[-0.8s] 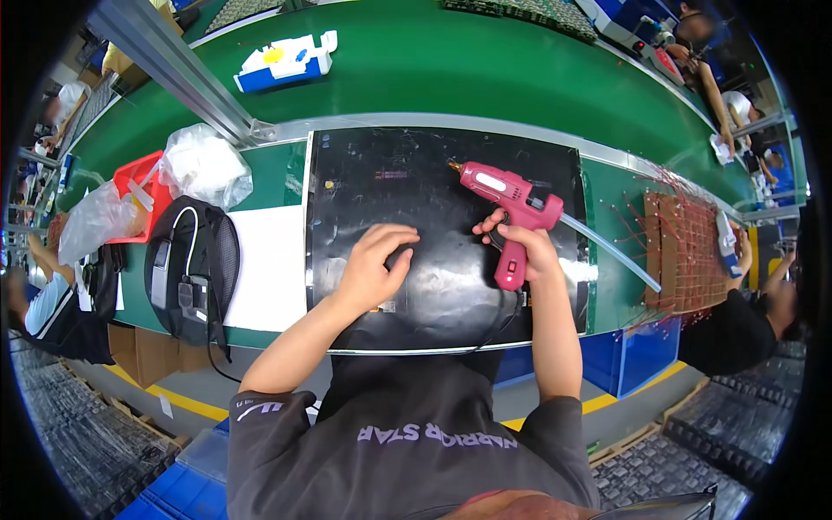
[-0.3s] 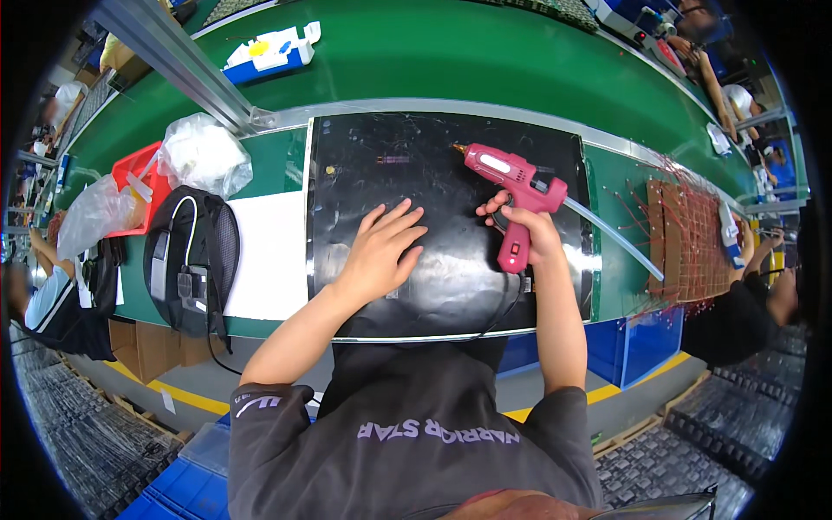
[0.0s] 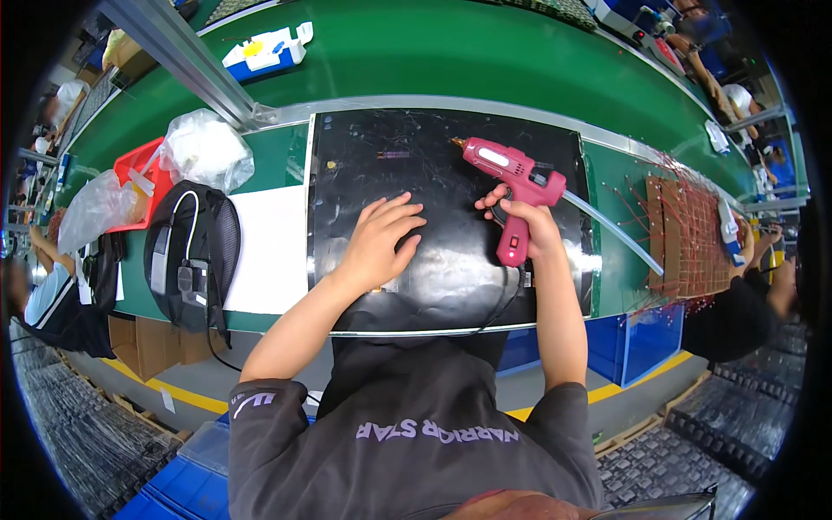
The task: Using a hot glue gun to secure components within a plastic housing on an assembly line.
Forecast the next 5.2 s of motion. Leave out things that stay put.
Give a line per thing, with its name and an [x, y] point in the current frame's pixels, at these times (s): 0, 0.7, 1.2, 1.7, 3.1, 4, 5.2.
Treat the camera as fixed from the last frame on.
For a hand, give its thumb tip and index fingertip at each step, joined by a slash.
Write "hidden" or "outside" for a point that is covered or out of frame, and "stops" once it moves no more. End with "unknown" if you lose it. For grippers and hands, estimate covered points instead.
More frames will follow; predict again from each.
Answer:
left hand: [415, 239]/[421, 225] [412, 238]/[417, 227] [412, 243]/[416, 238] [405, 239]/[408, 223] [401, 228]/[408, 213] [405, 231]/[407, 221] [397, 231]/[402, 222]
right hand: [504, 204]/[499, 191] [501, 201]/[495, 188] [503, 203]/[498, 191] [503, 204]/[497, 193] [502, 206]/[493, 193] [501, 207]/[493, 196] [489, 206]/[483, 197]

